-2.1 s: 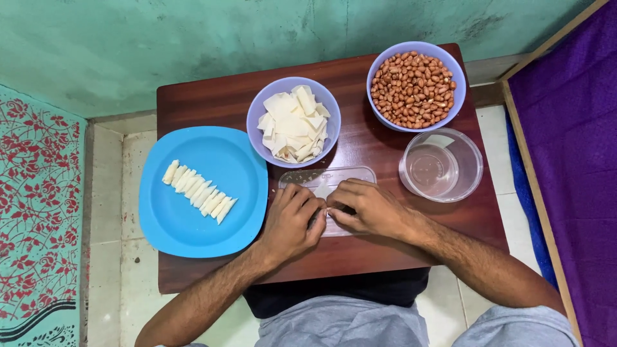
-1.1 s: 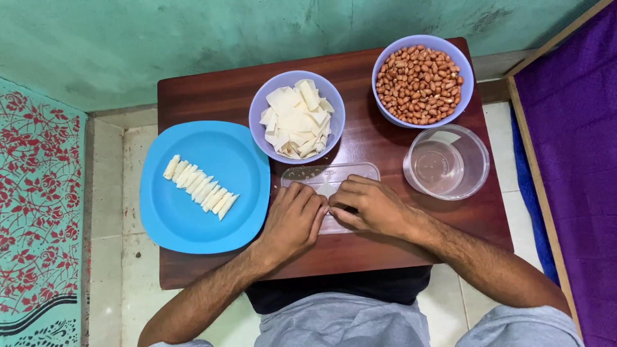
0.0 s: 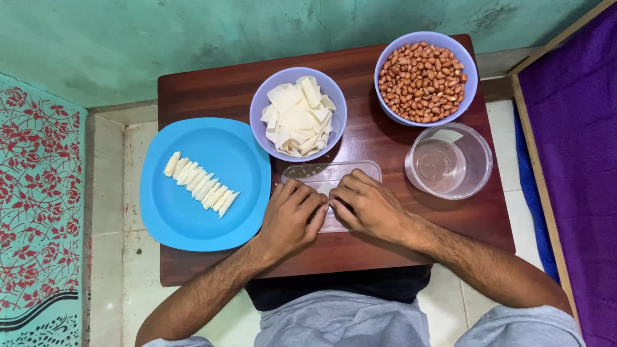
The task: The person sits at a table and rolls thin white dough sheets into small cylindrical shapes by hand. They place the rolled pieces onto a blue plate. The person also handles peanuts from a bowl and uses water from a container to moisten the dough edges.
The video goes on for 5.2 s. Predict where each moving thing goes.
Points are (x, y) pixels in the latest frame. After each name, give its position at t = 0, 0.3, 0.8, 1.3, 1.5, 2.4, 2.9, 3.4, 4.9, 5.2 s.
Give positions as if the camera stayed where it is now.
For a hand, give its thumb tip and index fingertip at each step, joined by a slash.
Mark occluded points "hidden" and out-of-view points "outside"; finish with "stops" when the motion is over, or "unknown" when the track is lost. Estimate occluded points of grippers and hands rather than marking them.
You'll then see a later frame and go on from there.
thin white dough sheet: (327, 191) (327, 194) (326, 193) (326, 194) (328, 197) (328, 198) (329, 198) (335, 206) (305, 159) (312, 156)
left hand: (326, 205)/(326, 201) (326, 203)/(322, 201) (326, 202)/(325, 199) (325, 203)/(325, 199) (327, 203)/(325, 201) (326, 202)/(325, 198) (327, 200)/(325, 196) (324, 207)/(324, 207) (313, 167)/(287, 140) (308, 158)/(278, 141)
right hand: (332, 202)/(333, 199) (331, 205)/(336, 203) (330, 202)/(335, 200) (330, 200)/(334, 199) (332, 204)/(338, 203) (331, 200)/(335, 199) (331, 203)/(333, 197) (333, 214)/(328, 202) (329, 165)/(325, 159) (323, 167)/(330, 154)

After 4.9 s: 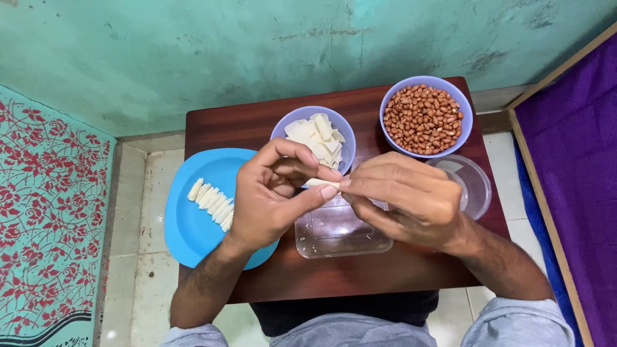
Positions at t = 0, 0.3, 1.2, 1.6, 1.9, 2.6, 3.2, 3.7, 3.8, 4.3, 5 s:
thin white dough sheet: (327, 184) (333, 182) (333, 174) (327, 168) (329, 169) (333, 164) (368, 190) (351, 190) (346, 192) (324, 194) (324, 193)
left hand: (334, 191)/(312, 169) (329, 183)/(304, 169) (342, 188)/(340, 167) (332, 173)/(332, 165) (340, 178)/(339, 163) (339, 171)/(338, 166) (371, 195)/(374, 193) (353, 194)/(355, 196) (348, 197)/(341, 200) (327, 202)/(318, 202) (325, 200)/(313, 199)
right hand: (347, 190)/(344, 184) (342, 191)/(348, 180) (345, 182)/(354, 171) (341, 180)/(347, 169) (350, 174)/(352, 166) (349, 170)/(345, 169) (458, 207)/(444, 194) (420, 193)/(417, 183) (405, 209)/(400, 197) (358, 203)/(342, 197) (361, 189)/(350, 182)

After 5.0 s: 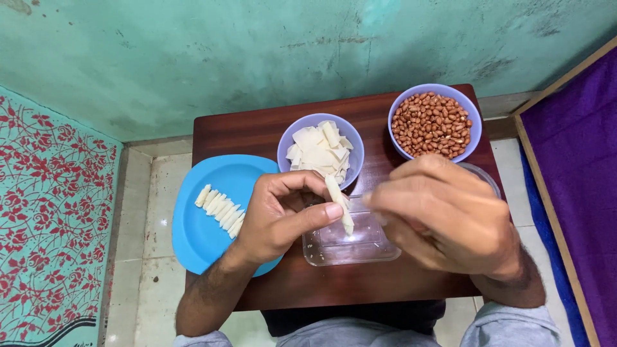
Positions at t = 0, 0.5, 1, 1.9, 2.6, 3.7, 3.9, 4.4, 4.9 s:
thin white dough sheet: (339, 203) (332, 184) (316, 173) (332, 190) (335, 190) (324, 194) (325, 197) (336, 196) (344, 190)
left hand: (341, 210)/(328, 209) (340, 196)/(335, 189) (328, 183)/(325, 175) (327, 192)/(322, 183) (327, 191)/(327, 183) (331, 195)/(308, 174) (331, 198)/(312, 174) (336, 196)/(329, 175) (331, 188)/(336, 185)
right hand: (381, 201)/(370, 194) (345, 193)/(350, 188) (335, 188)/(336, 177) (372, 190)/(371, 181) (366, 159)/(351, 161) (342, 189)/(329, 187) (343, 191)/(330, 195) (347, 194)/(356, 196) (367, 179)/(367, 175)

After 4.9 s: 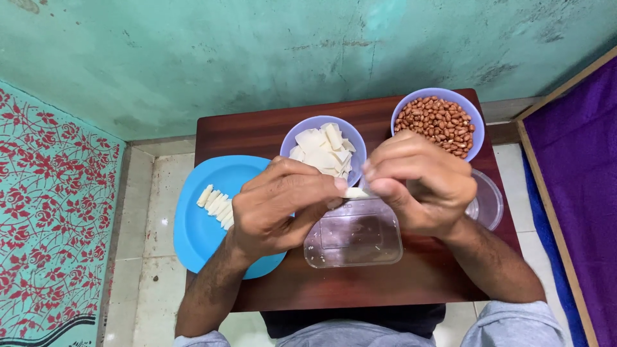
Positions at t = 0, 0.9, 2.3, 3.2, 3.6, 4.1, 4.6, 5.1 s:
thin white dough sheet: (348, 193) (329, 194) (349, 201) (331, 190) (334, 183) (332, 184) (330, 185) (337, 180)
left hand: (335, 190)/(340, 188) (338, 197)/(310, 154) (343, 202)/(340, 197) (341, 199)/(327, 186) (338, 192)/(329, 184) (336, 188)/(330, 178) (342, 196)/(333, 177) (331, 182)/(326, 175)
right hand: (372, 182)/(371, 178) (346, 193)/(337, 189) (409, 176)/(397, 181) (345, 188)/(347, 180) (336, 192)/(345, 175) (341, 184)/(343, 179) (340, 190)/(343, 178) (340, 193)/(348, 171)

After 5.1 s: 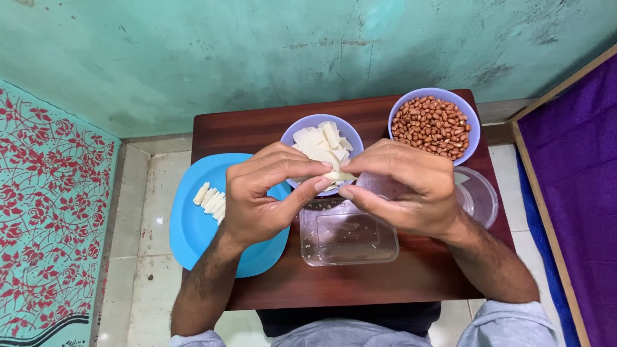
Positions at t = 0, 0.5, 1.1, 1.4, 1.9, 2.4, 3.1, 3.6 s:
left hand: (329, 179)/(324, 171) (331, 179)/(329, 169) (336, 185)/(321, 157) (336, 181)/(325, 167) (333, 178)/(330, 176) (337, 182)/(337, 178) (339, 190)/(328, 178) (331, 186)/(322, 179)
right hand: (338, 190)/(346, 167) (369, 169)/(366, 167) (348, 191)/(343, 157) (339, 188)/(345, 174) (339, 188)/(348, 177) (343, 187)/(351, 180) (342, 190)/(350, 179) (337, 194)/(344, 172)

